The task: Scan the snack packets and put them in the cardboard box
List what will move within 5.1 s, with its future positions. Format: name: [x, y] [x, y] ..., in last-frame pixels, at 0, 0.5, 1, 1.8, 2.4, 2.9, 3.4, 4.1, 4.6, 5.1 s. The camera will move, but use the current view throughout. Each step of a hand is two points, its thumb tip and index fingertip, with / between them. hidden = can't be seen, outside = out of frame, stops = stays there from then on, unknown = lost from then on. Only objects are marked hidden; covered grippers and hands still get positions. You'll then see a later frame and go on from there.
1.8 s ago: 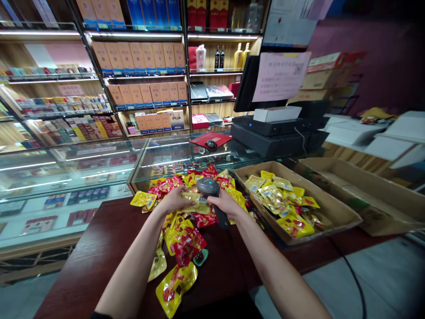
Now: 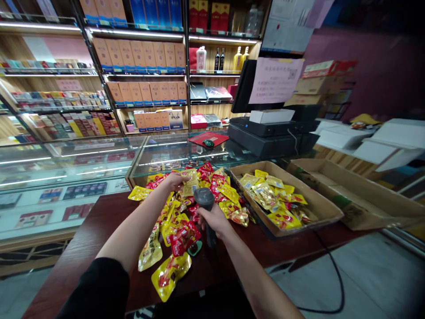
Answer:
dark gray handheld barcode scanner: [207, 210] [221, 185] [304, 174] [229, 204] [226, 212] [213, 205] [212, 198] [207, 204] [213, 193] [210, 199]
pale yellow snack packet: [190, 183] [204, 185] [273, 175] [278, 190] stops
red snack packet: hidden hidden hidden [204, 205] [203, 203] [198, 208] [190, 190] [189, 186] [197, 203] [196, 189]
left hand: [194, 177]/[188, 177] [207, 177]/[203, 176] [273, 163]/[272, 165] [195, 184]/[196, 183] [197, 198]/[199, 192] [200, 194]/[203, 197] [191, 189]/[187, 186] [191, 183]/[189, 184] [197, 195]/[194, 196] [196, 185]/[195, 187]
right hand: [196, 210]/[197, 213] [212, 181]/[213, 179] [292, 167]/[298, 168] [220, 201]/[219, 200] [220, 208]/[219, 204] [207, 204]/[205, 199] [203, 199]/[201, 193] [196, 204]/[197, 208] [203, 195]/[202, 189] unknown

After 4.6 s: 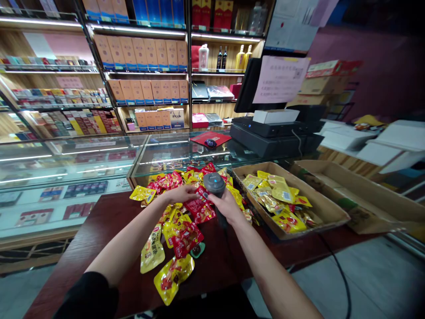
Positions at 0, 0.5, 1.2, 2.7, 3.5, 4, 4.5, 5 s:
dark gray handheld barcode scanner: [216, 195] [214, 201] [211, 210] [281, 178] [210, 226] [208, 195] [205, 187] [198, 192]
red snack packet: [200, 205] [199, 190] [198, 174] [254, 177] stops
red snack packet: [187, 239] [187, 239] [187, 239] [187, 239] [191, 231] [186, 202] [185, 174] [188, 166]
left hand: [200, 197]/[197, 197] [199, 186]/[198, 188] [199, 171]/[195, 171] [240, 170]/[239, 171] [189, 249]/[191, 236] [186, 202]/[186, 199] [187, 172]/[185, 171] [191, 164]/[190, 162]

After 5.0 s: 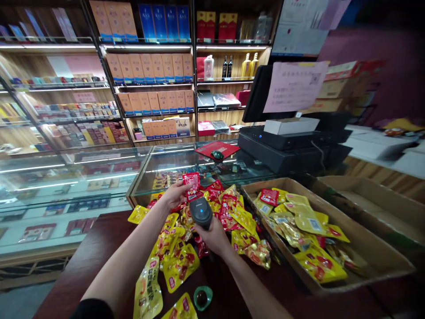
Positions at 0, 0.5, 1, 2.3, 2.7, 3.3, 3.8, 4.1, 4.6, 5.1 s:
dark gray handheld barcode scanner: [202, 220] [199, 221] [197, 213] [222, 206] [307, 214] [239, 222] [224, 234] [228, 235] [224, 225] [206, 219]
red snack packet: [191, 185] [191, 185] [190, 179] [199, 190] [271, 194] [309, 226] stops
red snack packet: [201, 246] [201, 246] [201, 246] [201, 246] [201, 246] [201, 246] [206, 241] [210, 240] [198, 219] [188, 218]
left hand: [193, 185]/[193, 181] [193, 186]/[193, 183] [192, 179]/[191, 176] [203, 187]/[202, 184] [285, 188]/[281, 189] [204, 205]/[204, 199] [204, 248]/[203, 233] [205, 253]/[203, 238] [195, 221]/[199, 223] [194, 219]/[194, 217]
right hand: [194, 225]/[195, 225] [192, 228]/[192, 225] [189, 217]/[188, 213] [212, 208]/[212, 198] [295, 205]/[290, 199] [230, 217]/[228, 214] [217, 234]/[213, 229] [218, 232]/[216, 228] [214, 225]/[213, 220] [199, 222]/[198, 220]

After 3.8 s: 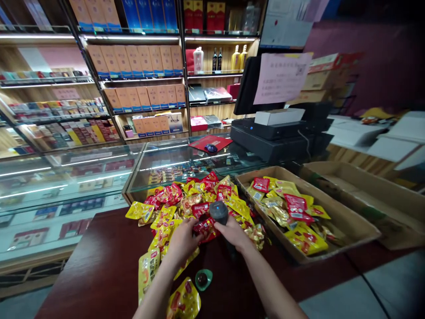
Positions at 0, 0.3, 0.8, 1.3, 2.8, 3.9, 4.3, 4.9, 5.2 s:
dark gray handheld barcode scanner: [221, 221] [225, 221] [221, 212] [204, 208] hidden hidden [214, 194] [279, 177] [239, 196]
red snack packet: [205, 229] [208, 227] [196, 209] [187, 207] [185, 183] [186, 183] [194, 184] [265, 186] [265, 186]
left hand: [203, 235]/[202, 222] [204, 240]/[202, 227] [194, 211]/[198, 213] [192, 209]/[192, 207] [191, 187]/[189, 185] [190, 186]/[188, 185] [202, 186]/[198, 187] [249, 175]/[244, 169] [210, 188]/[209, 181]
right hand: [215, 221]/[211, 217] [216, 219]/[214, 216] [211, 213]/[210, 208] [197, 211]/[196, 210] unknown

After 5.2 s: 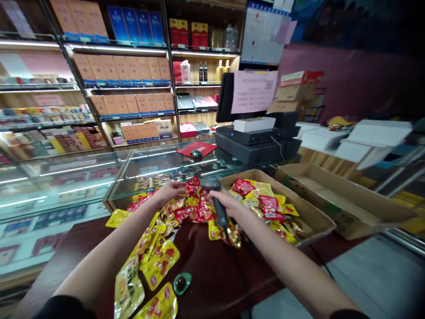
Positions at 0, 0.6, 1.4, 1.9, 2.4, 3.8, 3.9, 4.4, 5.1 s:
dark gray handheld barcode scanner: [216, 198] [197, 207] [184, 218] [181, 224] [179, 221] [188, 203] [191, 201] [256, 176] [216, 197]
red snack packet: [201, 213] [190, 215] [161, 199] [168, 193] [167, 193] [174, 197] [177, 195] [240, 180] [242, 188]
left hand: [189, 191]/[189, 185] [183, 226]/[182, 212] [162, 195]/[163, 198] [171, 192]/[168, 194] [171, 191]/[168, 193] [177, 191]/[174, 194] [181, 189]/[179, 192] [240, 171]/[238, 175] [190, 182]/[189, 185]
right hand: [208, 195]/[207, 193] [189, 209]/[190, 208] [176, 221]/[177, 219] [172, 228]/[175, 230] [170, 224]/[173, 225] [180, 202]/[180, 201] [185, 199]/[184, 198] [247, 173]/[251, 174] [209, 192]/[209, 192]

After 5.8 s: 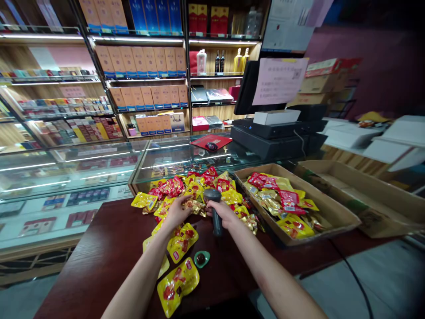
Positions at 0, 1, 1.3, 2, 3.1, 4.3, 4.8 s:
dark gray handheld barcode scanner: [214, 207] [216, 205] [219, 196] [213, 211] [208, 213] [274, 177] [262, 176]
gold foil snack packet: [195, 206] [199, 192] [201, 196] [192, 188] [193, 191] [247, 180] hidden
left hand: [193, 209]/[193, 196] [204, 199]/[195, 198] [201, 203]/[196, 196] [198, 181]/[195, 179] [199, 181]/[196, 178] [237, 167]/[239, 167] [215, 171]/[218, 173]
right hand: [207, 205]/[207, 203] [208, 199]/[209, 199] [211, 194]/[211, 192] [204, 211]/[205, 213] [201, 213]/[202, 218] [267, 169]/[265, 169] [255, 171]/[253, 170]

